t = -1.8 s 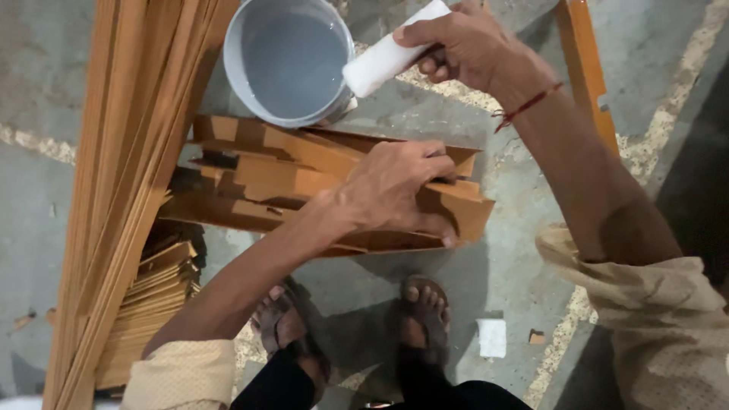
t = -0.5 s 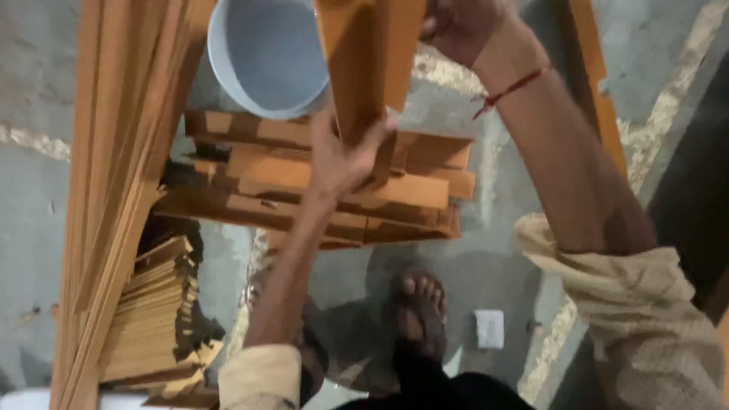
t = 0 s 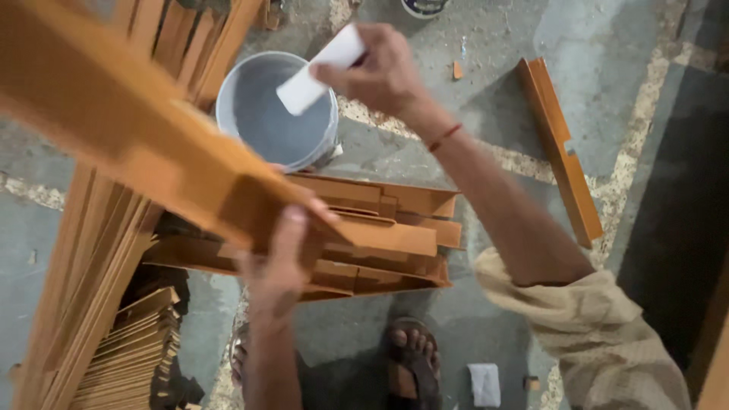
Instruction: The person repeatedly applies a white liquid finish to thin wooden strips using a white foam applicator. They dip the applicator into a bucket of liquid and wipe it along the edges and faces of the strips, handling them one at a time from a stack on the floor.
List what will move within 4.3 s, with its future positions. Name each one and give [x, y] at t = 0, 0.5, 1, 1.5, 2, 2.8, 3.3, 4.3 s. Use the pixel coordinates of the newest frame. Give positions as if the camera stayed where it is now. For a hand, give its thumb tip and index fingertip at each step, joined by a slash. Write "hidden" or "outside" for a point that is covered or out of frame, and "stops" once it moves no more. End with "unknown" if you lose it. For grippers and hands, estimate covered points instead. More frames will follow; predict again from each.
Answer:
white foam applicator: [321, 69] [318, 47] [438, 104] [636, 124] [589, 181] [578, 223] [630, 185] [546, 150]
notched orange-brown angled strip: [160, 142] [166, 139] [350, 133] [501, 197] [514, 223] [535, 233] [542, 248] [503, 242]
left hand: [301, 211]/[288, 176] [243, 241]/[250, 190] [338, 231]/[330, 193] [441, 274]/[451, 228] [453, 293]/[462, 243] [484, 291]/[493, 255] [496, 299]/[502, 274] [493, 289]/[486, 269]
right hand: [322, 74]/[331, 65] [329, 43]/[332, 41] [461, 93]/[451, 96] [627, 119]/[648, 112] [574, 189]/[579, 184] [573, 221]/[578, 213] [618, 183]/[615, 180] [539, 148]/[549, 159]

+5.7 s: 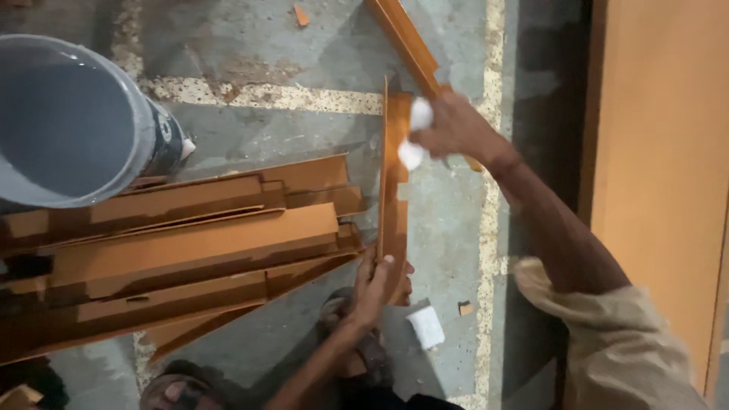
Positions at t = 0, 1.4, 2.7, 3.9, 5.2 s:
white foam applicator: [416, 132] [462, 67] [456, 148] [421, 183] outside
notched orange-brown angled strip: [394, 191] [398, 174] [401, 172] [387, 170] [345, 121]
left hand: [388, 257]/[396, 244] [388, 269]/[381, 232] [388, 271]/[382, 230] [378, 254]/[381, 227] [412, 215]/[411, 196]
right hand: [423, 135]/[430, 120] [457, 87]/[455, 80] [454, 181]/[443, 191] [447, 201]/[419, 175] [3, 103]/outside

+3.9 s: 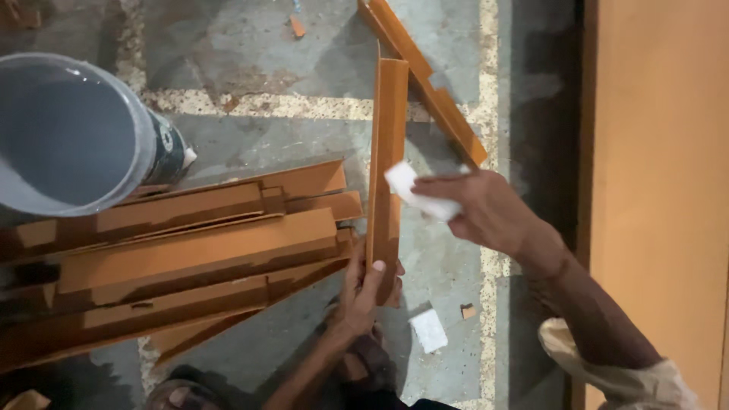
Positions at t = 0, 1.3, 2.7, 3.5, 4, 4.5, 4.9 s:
white foam applicator: [419, 191] outside [410, 142] [402, 173] [411, 140] [375, 118] [387, 155]
notched orange-brown angled strip: [386, 180] [344, 133] [374, 157] [381, 152] [383, 153] [379, 156] [377, 155]
left hand: [379, 263]/[382, 236] [412, 224]/[411, 205] [381, 228]/[394, 212] [393, 228]/[393, 217] stops
right hand: [446, 209]/[416, 184] [16, 127]/outside [436, 130]/[416, 100] [406, 186]/[393, 137] [412, 154]/[424, 90] [382, 124]/[399, 122] [395, 163]/[410, 157]

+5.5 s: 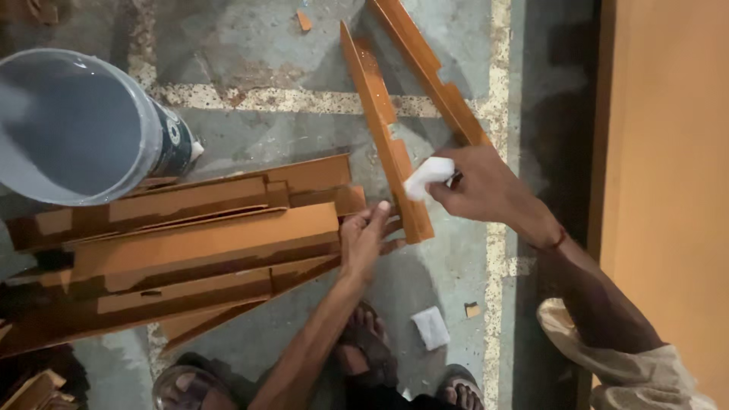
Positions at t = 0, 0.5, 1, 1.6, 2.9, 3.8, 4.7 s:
white foam applicator: [429, 177] [401, 132] [417, 183] [410, 134] [409, 157] [395, 128] [445, 201]
notched orange-brown angled strip: [385, 134] [380, 137] [376, 129] [379, 129] [380, 138] [374, 138] [375, 121]
left hand: [385, 205]/[395, 204] [410, 214]/[404, 206] [395, 215]/[393, 212] [391, 216]/[385, 207] [397, 218]/[391, 209] [389, 217]/[386, 206] [390, 204]/[394, 196]
right hand: [433, 185]/[428, 170] [407, 141]/[395, 130] [428, 192]/[426, 182] [411, 149]/[409, 141] [404, 168]/[409, 162] [398, 130]/[412, 126] [441, 217]/[441, 207]

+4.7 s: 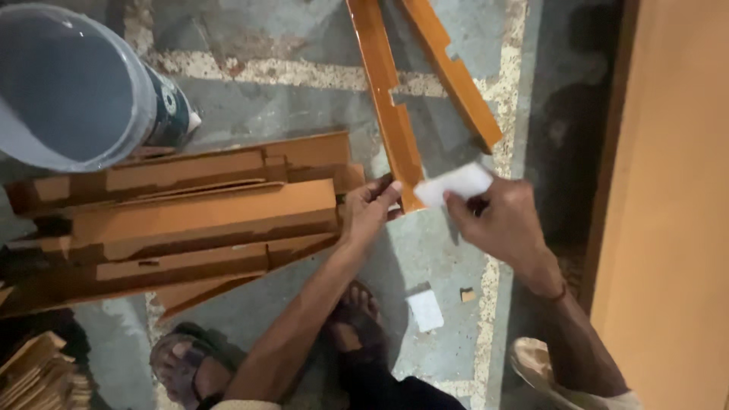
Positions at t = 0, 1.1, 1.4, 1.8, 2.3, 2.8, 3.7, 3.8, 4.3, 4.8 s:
white foam applicator: [453, 186] [441, 204] [424, 139] [426, 204] [425, 183] [438, 166] [444, 214] [447, 219] [427, 97] [443, 196]
left hand: [397, 187]/[401, 179] [395, 182]/[398, 176] [398, 182]/[404, 181] [394, 184]/[401, 179] [399, 185]/[404, 190] [401, 186]/[404, 184] [403, 187]/[401, 187] [402, 189]/[400, 184] [405, 189]/[402, 185] [401, 191]/[399, 196]
right hand: [448, 201]/[448, 191] [435, 211]/[440, 200] [413, 151]/[425, 139] [418, 216]/[427, 206] [413, 194]/[425, 191] [433, 175]/[444, 166] [438, 221]/[444, 213] [445, 226]/[451, 216] [422, 106]/[432, 103] [439, 205]/[447, 194]

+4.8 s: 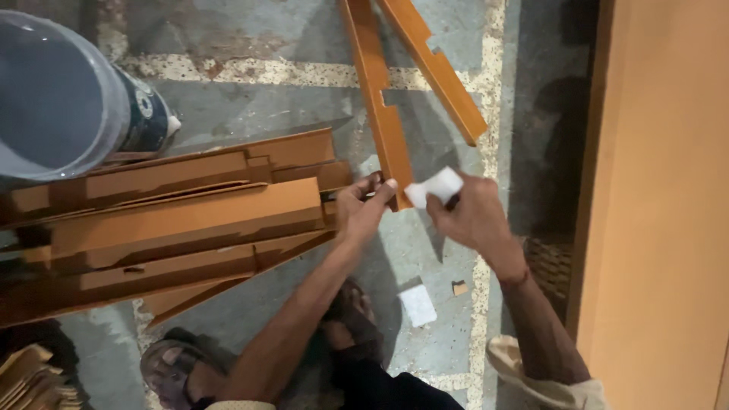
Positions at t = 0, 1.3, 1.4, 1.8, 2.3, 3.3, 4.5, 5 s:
white foam applicator: [434, 188] [482, 185] [492, 145] outside outside outside outside outside
notched orange-brown angled strip: [375, 100] [382, 86] [379, 84] [383, 84] [403, 90] [398, 106] [427, 105] [467, 85]
left hand: [392, 184]/[391, 190] [387, 175]/[388, 152] [383, 172]/[392, 148] [395, 178]/[403, 150] [403, 189]/[412, 159] [397, 198]/[413, 172] [374, 196]/[392, 166] [392, 180]/[414, 156]
right hand: [430, 197]/[438, 186] [466, 194]/[481, 154] [481, 159]/[516, 92] outside outside outside outside outside

